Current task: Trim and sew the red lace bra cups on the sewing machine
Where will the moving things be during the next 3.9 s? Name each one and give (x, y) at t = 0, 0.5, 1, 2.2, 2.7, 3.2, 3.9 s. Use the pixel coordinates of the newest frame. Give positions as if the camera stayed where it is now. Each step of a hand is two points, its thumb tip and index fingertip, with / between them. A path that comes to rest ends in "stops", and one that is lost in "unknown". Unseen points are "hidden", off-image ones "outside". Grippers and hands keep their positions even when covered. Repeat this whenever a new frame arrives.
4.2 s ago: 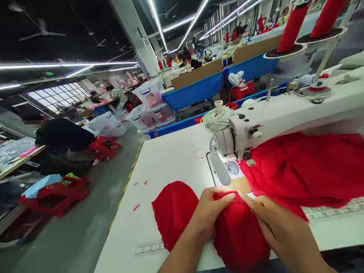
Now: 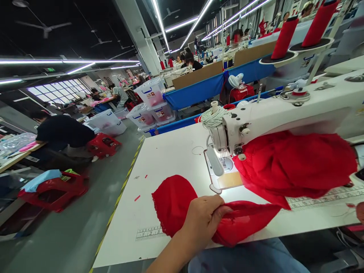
red lace bra cup: (243, 221) (219, 203) (225, 204) (226, 208) (214, 207) (224, 218) (233, 233)
dark-handled metal seam pick: hidden hidden hidden (283, 220) (290, 221) (297, 222) hidden
thin red fabric strip: hidden hidden hidden (248, 194) (282, 197) (241, 195) (247, 201)
left hand: (227, 205)/(217, 218) (201, 189)/(200, 199) (220, 182)/(216, 185) (222, 193)/(219, 199) (211, 206)/(215, 193) (231, 199)/(232, 208) (248, 217)/(237, 229)

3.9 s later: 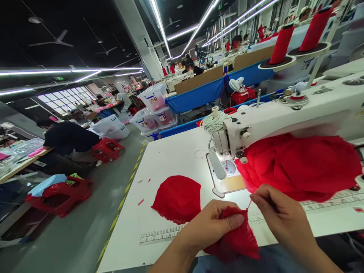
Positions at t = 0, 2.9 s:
red lace bra cup: (236, 237) (224, 237)
thin red fabric strip: (249, 204) (227, 211)
left hand: (250, 220)/(240, 232) (216, 202)/(216, 188)
right hand: (250, 195)/(260, 212) (261, 211)/(254, 203)

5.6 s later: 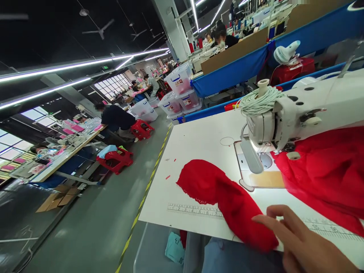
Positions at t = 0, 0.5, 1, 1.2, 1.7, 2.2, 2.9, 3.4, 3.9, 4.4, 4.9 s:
red lace bra cup: (245, 215) (245, 215) (255, 222) (263, 237) (271, 226) (263, 202) (258, 218) (266, 215) (266, 218) (259, 215) (260, 215)
dark-handled metal seam pick: hidden hidden hidden (315, 231) (300, 219) (325, 226) (305, 210) (323, 211) (325, 213) (309, 207) (296, 202)

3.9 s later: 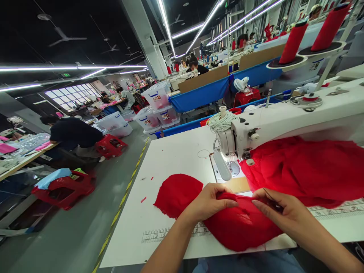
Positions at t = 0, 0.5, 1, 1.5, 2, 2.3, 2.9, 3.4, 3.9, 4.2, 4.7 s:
red lace bra cup: (241, 223) (236, 222) (237, 221) (237, 219) (235, 222) stops
dark-handled metal seam pick: (276, 206) (267, 203) (259, 201) hidden hidden hidden hidden hidden (239, 202) (238, 201) hidden
left hand: (244, 205)/(236, 208) (240, 192)/(238, 199) (234, 191)/(228, 198) (235, 192)/(231, 196) (234, 194)/(231, 195) stops
right hand: (251, 200)/(252, 208) (259, 211)/(238, 193) (245, 194)/(254, 209) (252, 200)/(242, 183) (253, 210)/(232, 190) (245, 208)/(229, 191) (246, 206)/(228, 190) (245, 207)/(228, 191) (237, 201)/(228, 193) (237, 199)/(229, 195) (247, 209)/(230, 194)

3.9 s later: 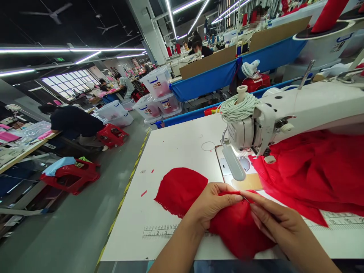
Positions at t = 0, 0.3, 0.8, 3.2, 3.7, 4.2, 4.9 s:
red lace bra cup: (241, 227) (243, 230) (242, 226) (251, 228) (246, 232) (258, 230) (251, 233)
dark-handled metal seam pick: (253, 206) (252, 204) hidden (271, 198) hidden hidden (274, 211)
left hand: (247, 199)/(241, 198) (249, 201)/(242, 200) (248, 199)/(243, 198) (249, 199)/(248, 202) (245, 204)/(245, 213) (259, 207)/(258, 210) (257, 211)/(246, 203)
right hand: (252, 205)/(238, 193) (252, 203)/(238, 195) (261, 213)/(241, 194) (260, 196)/(251, 188) (257, 203)/(260, 217) unknown

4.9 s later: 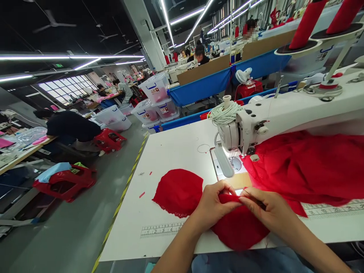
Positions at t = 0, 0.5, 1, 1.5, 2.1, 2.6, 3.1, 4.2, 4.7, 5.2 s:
red lace bra cup: (239, 224) (246, 213) (241, 209) (247, 211) (242, 216) (232, 204) (245, 220) (221, 237) (218, 249) (218, 214)
dark-handled metal seam pick: (259, 203) (279, 197) (270, 199) (272, 203) (276, 208) hidden hidden hidden hidden hidden
left hand: (244, 203)/(236, 198) (231, 186)/(225, 195) (226, 185)/(232, 187) (230, 193)/(234, 186) (219, 202)/(222, 190) (193, 181)/(193, 192) (231, 193)/(235, 188) (229, 211)/(229, 217) (250, 226)/(240, 234) (215, 178)/(215, 178)
right hand: (241, 195)/(243, 202) (257, 186)/(261, 195) (252, 188)/(248, 181) (267, 188)/(259, 182) (276, 183)/(272, 197) unknown

